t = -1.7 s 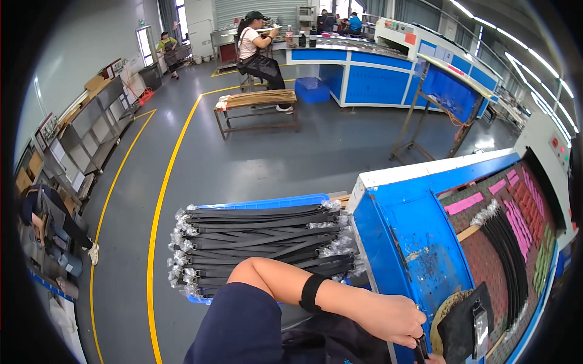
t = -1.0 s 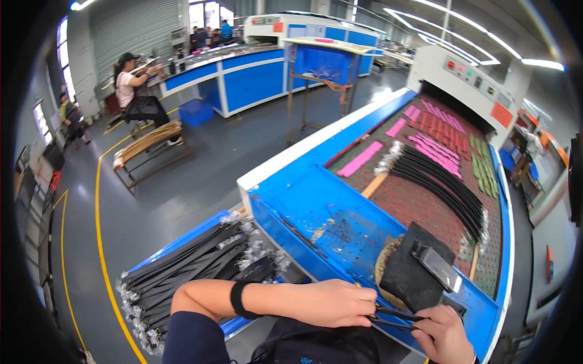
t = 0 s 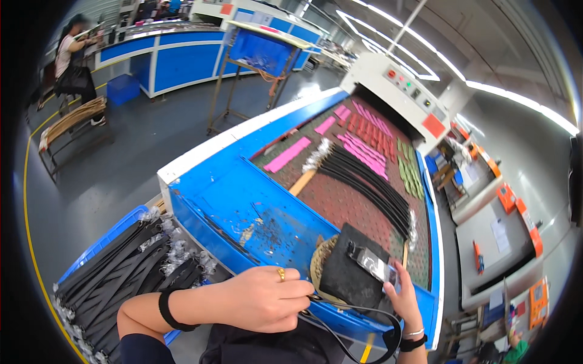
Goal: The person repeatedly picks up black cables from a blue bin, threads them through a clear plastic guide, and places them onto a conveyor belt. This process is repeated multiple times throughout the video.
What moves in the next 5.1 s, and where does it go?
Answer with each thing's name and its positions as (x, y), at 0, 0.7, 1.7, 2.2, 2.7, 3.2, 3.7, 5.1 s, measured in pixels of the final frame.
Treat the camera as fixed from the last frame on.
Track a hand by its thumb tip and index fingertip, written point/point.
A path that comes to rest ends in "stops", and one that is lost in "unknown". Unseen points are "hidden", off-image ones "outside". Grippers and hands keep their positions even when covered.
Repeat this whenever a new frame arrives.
black leather strap with metal clasps: (360, 308) (361, 308) (385, 352) (382, 352) (375, 326) (370, 329) (374, 320) (388, 318)
clear plastic edge-paint applicator box: (372, 263) (411, 275) (412, 324) (413, 327) (418, 327) (416, 325) (428, 282) (387, 263)
left hand: (293, 312)/(293, 307) (300, 316)/(307, 312) (345, 338)/(355, 329) (341, 339)/(354, 328) (350, 340)/(357, 326) (345, 339)/(355, 326) (324, 333)/(331, 323) (347, 336)/(350, 325)
right hand: (385, 285)/(398, 264) (438, 285)/(427, 274) (437, 336)/(442, 308) (435, 344)/(444, 315) (445, 337)/(448, 308) (441, 338)/(448, 307) (448, 298)/(454, 278) (426, 313)/(415, 304)

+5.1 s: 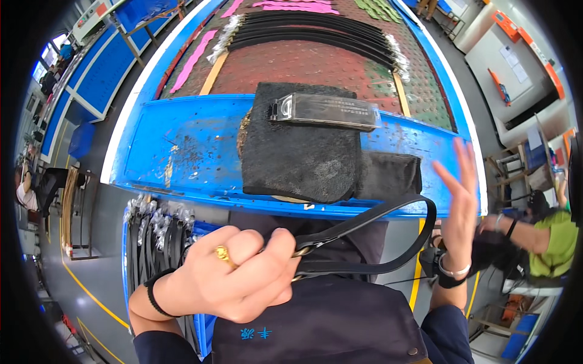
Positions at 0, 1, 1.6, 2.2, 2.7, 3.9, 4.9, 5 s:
black leather strap with metal clasps: (364, 219) (372, 233) (364, 234) (356, 251) (357, 254) (362, 251) (347, 257) (347, 257)
left hand: (286, 273)/(286, 252) (298, 274)/(301, 263) (271, 274)/(286, 261) (257, 277)/(285, 272) (259, 282)/(284, 275) (274, 283)/(287, 271) (283, 287)/(297, 271) (282, 287)/(296, 271)
right hand: (454, 184)/(432, 166) (389, 326)/(351, 258) (432, 190)/(420, 163) (392, 274)/(385, 235) (404, 281)/(400, 238) (415, 268)/(403, 231) (378, 305)/(356, 258) (378, 305)/(356, 258)

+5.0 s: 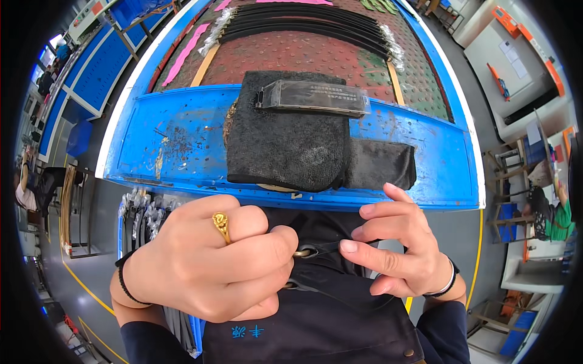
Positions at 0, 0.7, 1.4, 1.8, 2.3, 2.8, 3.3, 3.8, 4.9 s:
black leather strap with metal clasps: (330, 248) (355, 248) (280, 54) (210, 39) (121, 74) (151, 68) (298, 112) (303, 128) (315, 132)
clear plastic edge-paint applicator box: (314, 98) (314, 98) (314, 98) (314, 98) (304, 97) (433, 98) (379, 192) (383, 196) (391, 206)
left hand: (261, 277)/(275, 261) (287, 304)/(261, 269) (168, 197)/(190, 183) (154, 199)/(158, 181) (122, 197)/(119, 186) (140, 188)/(134, 171) (242, 210)/(249, 192) (252, 215)/(259, 198) (250, 226)/(262, 205)
right hand: (364, 300)/(340, 249) (400, 186)/(400, 158) (392, 196)/(393, 174) (382, 187)/(385, 165) (349, 126)/(353, 80) (488, 124)/(462, 91) (475, 228)/(478, 125) (470, 226)/(473, 131) (473, 229)/(476, 136)

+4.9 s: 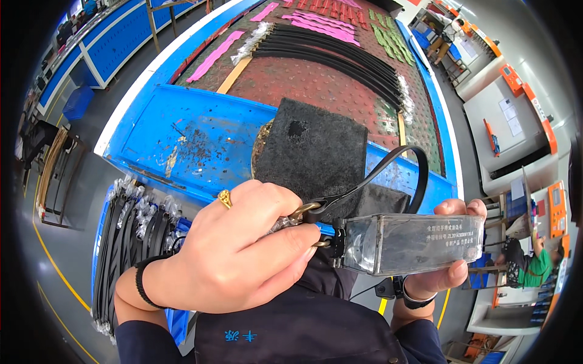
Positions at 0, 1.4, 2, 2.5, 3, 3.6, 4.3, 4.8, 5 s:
black leather strap with metal clasps: (366, 181) (154, 64) (211, 64) (311, 83) (342, 105) (327, 118) (371, 165) (365, 151) (376, 166)
clear plastic edge-paint applicator box: (410, 244) (336, 143) stops
left hand: (290, 248)/(314, 232) (163, 194)/(155, 195) (221, 226)/(204, 217) (256, 253)/(252, 246) (267, 249)/(267, 249) (262, 236)/(254, 223) (293, 258)/(296, 247) (279, 245)/(285, 234) (290, 250)/(299, 241)
right hand: (461, 264)/(469, 198) (372, 164)/(387, 137) (356, 267)/(355, 226) (286, 307)/(277, 264) (298, 329)/(288, 281) (386, 232)/(388, 218) (358, 284)/(353, 249) (386, 241)/(385, 229) (422, 270)/(411, 244)

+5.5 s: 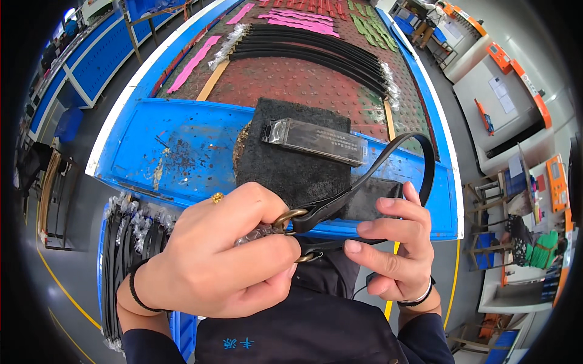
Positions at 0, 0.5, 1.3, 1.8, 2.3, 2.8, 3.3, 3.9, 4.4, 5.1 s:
black leather strap with metal clasps: (363, 180) (370, 188) (369, 182) (318, 97) (315, 65) (361, 95) (368, 191) (355, 199) (246, 78) (316, 231)
clear plastic edge-paint applicator box: (316, 141) (316, 141) (316, 141) (316, 141) (316, 141) (316, 141) (316, 141) (316, 141) (316, 141) (443, 200)
left hand: (273, 265)/(283, 254) (276, 268)/(287, 260) (273, 261)/(280, 253) (209, 175)/(222, 182) (178, 169)/(197, 185) (235, 182)/(252, 206) (240, 222)/(268, 181) (272, 247)/(281, 235) (134, 214)/(133, 204) (231, 274)/(251, 262)
right hand: (365, 297)/(343, 245) (399, 269)/(372, 222) (442, 306)/(417, 257) (380, 221)/(380, 211) (398, 222)/(393, 214) (403, 234)/(411, 219) (375, 228)/(378, 201) (359, 242)/(358, 206) (362, 164)/(377, 129) (487, 202)/(470, 161)

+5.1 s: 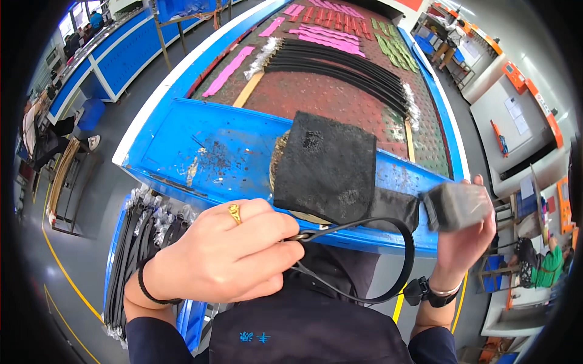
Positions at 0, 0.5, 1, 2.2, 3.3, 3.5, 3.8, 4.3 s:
black leather strap with metal clasps: (351, 225) (364, 310) (363, 309) (345, 264) (323, 166) (332, 155) (367, 190) (380, 204)
clear plastic edge-paint applicator box: (454, 206) (423, 244) (418, 243) (437, 229) (359, 151) (354, 151) stops
left hand: (272, 261)/(294, 249) (308, 280)/(324, 268) (311, 279)/(323, 267) (303, 282)/(327, 272) (222, 242)/(231, 236) (250, 238)/(256, 230) (295, 248)/(301, 248) (303, 263)/(315, 263)
right hand: (492, 211)/(478, 176) (465, 259)/(470, 197) (460, 266)/(469, 197) (469, 254)/(468, 188) (379, 174)/(388, 154) (457, 178)/(454, 157) (349, 305)/(345, 273) (334, 310)/(333, 267)

